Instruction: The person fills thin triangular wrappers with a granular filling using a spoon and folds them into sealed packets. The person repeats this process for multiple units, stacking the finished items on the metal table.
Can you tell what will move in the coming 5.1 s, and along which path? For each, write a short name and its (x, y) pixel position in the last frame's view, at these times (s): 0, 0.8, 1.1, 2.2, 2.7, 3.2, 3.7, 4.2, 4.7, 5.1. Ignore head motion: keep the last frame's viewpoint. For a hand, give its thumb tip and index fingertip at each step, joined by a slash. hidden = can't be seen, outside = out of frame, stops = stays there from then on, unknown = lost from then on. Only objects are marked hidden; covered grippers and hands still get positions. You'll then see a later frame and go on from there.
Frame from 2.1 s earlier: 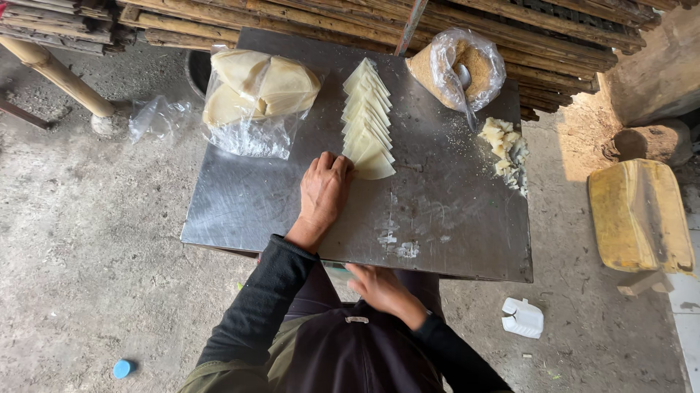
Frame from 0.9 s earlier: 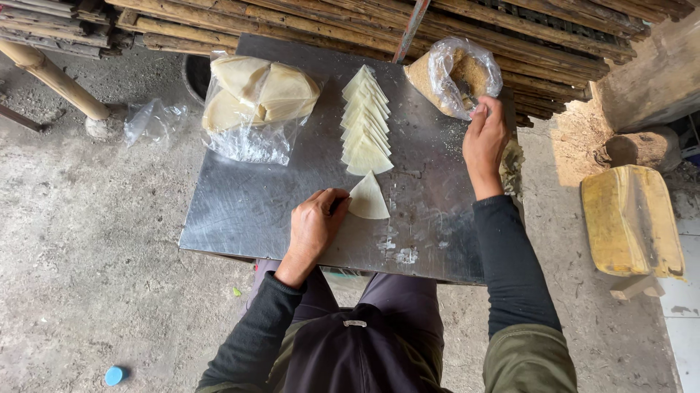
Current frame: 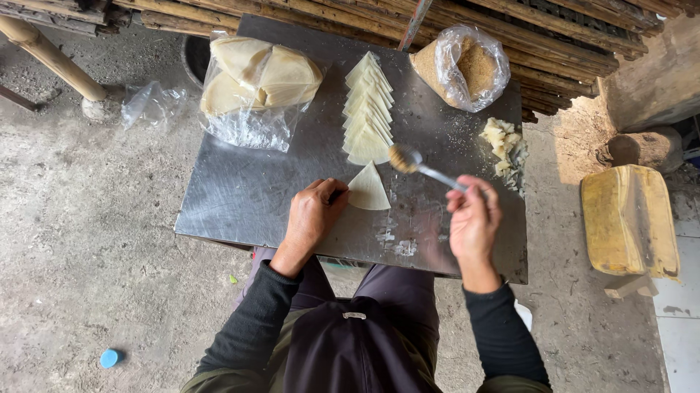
metal spoon: (433, 174) (393, 205) (417, 187) (466, 98) stops
left hand: (347, 194)/(344, 189) (344, 194)/(343, 188) (345, 194)/(343, 188) (351, 196)/(350, 190) (349, 197)/(352, 190) (352, 199)/(355, 191) (356, 199)/(361, 190) (359, 205)/(361, 193) (363, 200)/(360, 193) (359, 190)/(357, 183)
right hand: (473, 188)/(467, 181) (419, 235)/(413, 223) (448, 216)/(442, 206) (390, 218)/(392, 205) (384, 207)/(390, 202) (388, 195)/(384, 191) (371, 204)/(371, 195) (370, 208)/(369, 197) (376, 199)/(374, 194) (373, 202)/(371, 195)

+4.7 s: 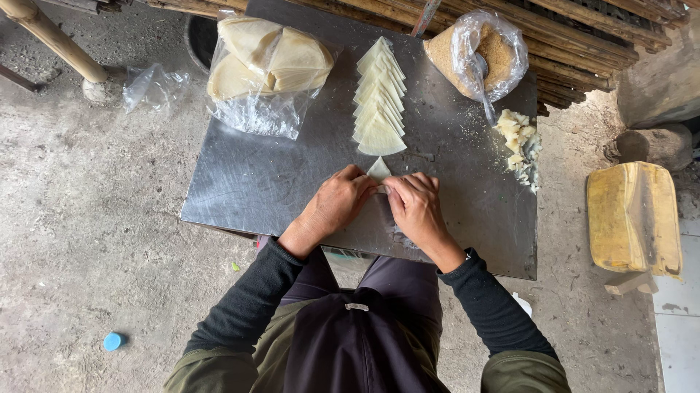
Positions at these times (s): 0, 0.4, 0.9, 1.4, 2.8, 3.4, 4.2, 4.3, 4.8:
left hand: (375, 189)/(372, 182) (372, 179)/(370, 171) (372, 184)/(369, 181) (371, 181)/(366, 173) (366, 178)/(373, 165) (356, 188)/(367, 173) (364, 143)/(351, 140) (366, 144)/(349, 139) (358, 145)/(348, 141)
right hand: (388, 188)/(386, 183) (385, 191)/(383, 184) (380, 192)/(384, 183) (380, 188)/(383, 178) (390, 180)/(389, 173) (373, 190)/(376, 154) (368, 294)/(367, 284) (361, 271)/(363, 265) (370, 319)/(357, 295)

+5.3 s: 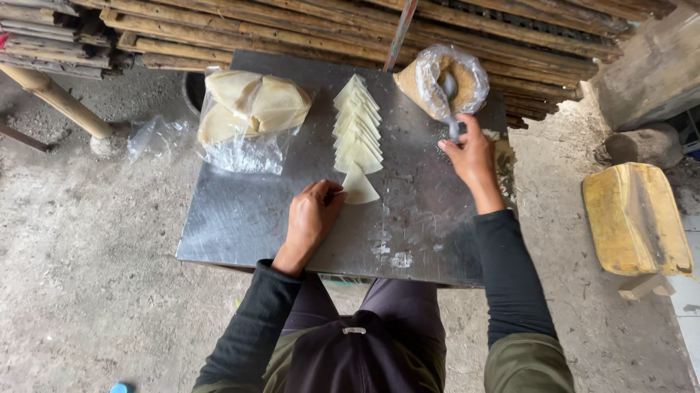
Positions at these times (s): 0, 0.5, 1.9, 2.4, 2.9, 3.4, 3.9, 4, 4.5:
metal spoon: (451, 107) (466, 100) (474, 106) (493, 103) (453, 134) (398, 181) (393, 190) (392, 191) (415, 172)
right hand: (445, 141)/(461, 118) (473, 105)/(474, 97) (484, 106)/(480, 102) (513, 108)/(504, 103) (485, 138)/(476, 134) (426, 184)/(415, 179) (414, 202)/(406, 194) (413, 203)/(406, 196) (444, 180)/(435, 174)

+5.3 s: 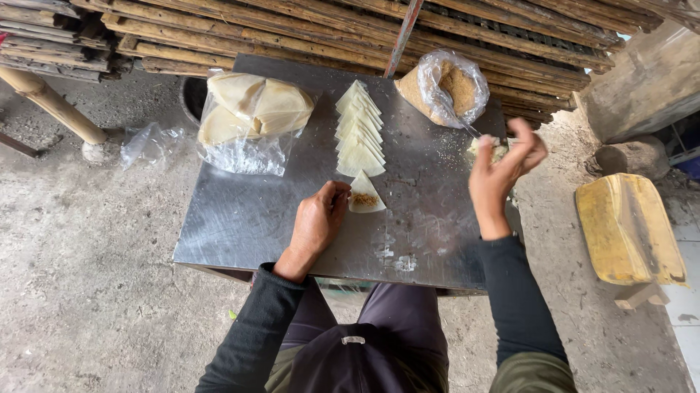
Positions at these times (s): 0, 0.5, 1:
right hand: (480, 137)/(503, 126) (386, 206)/(383, 201) (374, 200)/(371, 194)

